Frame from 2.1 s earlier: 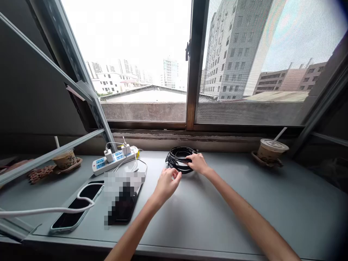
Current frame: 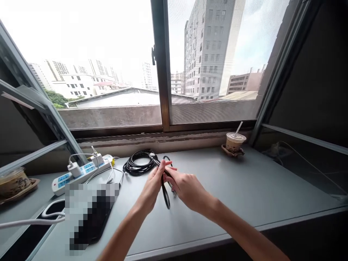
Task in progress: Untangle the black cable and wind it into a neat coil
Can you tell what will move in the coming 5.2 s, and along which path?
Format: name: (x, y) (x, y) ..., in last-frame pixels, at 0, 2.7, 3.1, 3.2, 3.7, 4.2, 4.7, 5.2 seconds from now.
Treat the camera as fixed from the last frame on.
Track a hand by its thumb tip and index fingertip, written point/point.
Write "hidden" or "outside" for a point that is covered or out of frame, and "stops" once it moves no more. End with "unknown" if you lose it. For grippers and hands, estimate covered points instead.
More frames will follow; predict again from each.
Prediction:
black HDMI cable: (166, 181) hidden hidden hidden (141, 202) (138, 186) (142, 140) (162, 144)
right hand: (167, 177)/(161, 167) (235, 131)/(236, 132) (235, 130)/(237, 131) (234, 130)/(236, 131) (238, 133)/(248, 127) (160, 202)/(159, 188) (145, 138)/(143, 140) (157, 133)/(163, 127)

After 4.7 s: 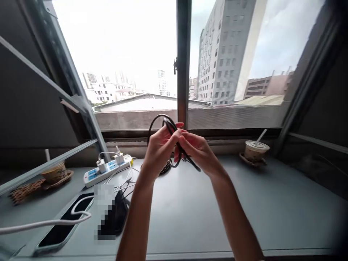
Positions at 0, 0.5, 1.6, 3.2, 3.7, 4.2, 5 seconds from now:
black HDMI cable: (170, 141) (186, 147) (188, 154) (189, 147) (195, 163) (239, 174) (182, 188)
left hand: (183, 131)/(184, 124) (176, 126)/(179, 131) (186, 136)/(192, 137) (138, 141)/(149, 145) (133, 136)/(147, 147) unknown
right hand: (175, 140)/(169, 142) (183, 136)/(186, 131) (188, 132)/(181, 138) unknown

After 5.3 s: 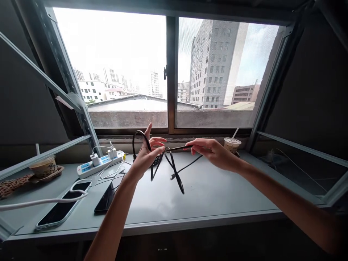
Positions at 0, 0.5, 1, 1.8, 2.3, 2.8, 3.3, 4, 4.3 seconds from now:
black HDMI cable: (166, 158) (178, 178) (171, 167) (170, 161) (161, 152) (169, 138) (164, 141) (175, 139) (173, 145)
left hand: (166, 147)/(155, 124) (171, 162)/(167, 141) (164, 145)/(165, 137) (166, 154)/(163, 159) (161, 138)/(160, 140) (145, 124)/(143, 127) (161, 122)/(161, 128) (151, 115)/(163, 122) (173, 125)/(180, 141)
right hand: (192, 147)/(185, 147) (195, 154)/(192, 154) (201, 163)/(194, 161) (215, 164)/(209, 164) (204, 175)/(196, 174) (227, 144)/(224, 141) (194, 122)/(197, 126) (181, 126)/(184, 119) (174, 144)/(173, 129)

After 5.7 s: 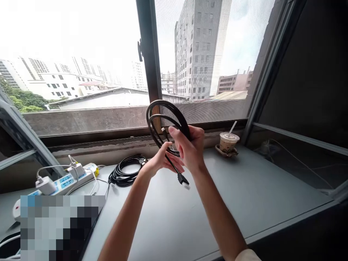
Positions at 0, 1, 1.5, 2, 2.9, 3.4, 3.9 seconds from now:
black HDMI cable: (169, 134) (157, 138) (156, 144) (149, 149) (146, 146) (156, 147) (160, 156)
left hand: (173, 142)/(179, 159) (143, 127)/(141, 134) (130, 122)/(135, 118) (140, 130)/(143, 138) (122, 124)/(123, 131) (142, 134)/(134, 128) (143, 159)/(147, 156)
right hand: (169, 130)/(182, 149) (174, 120)/(178, 112) (168, 124)/(166, 115) (157, 131)/(164, 130) (147, 145)/(150, 124) (168, 127)/(169, 122) (169, 137)/(170, 131)

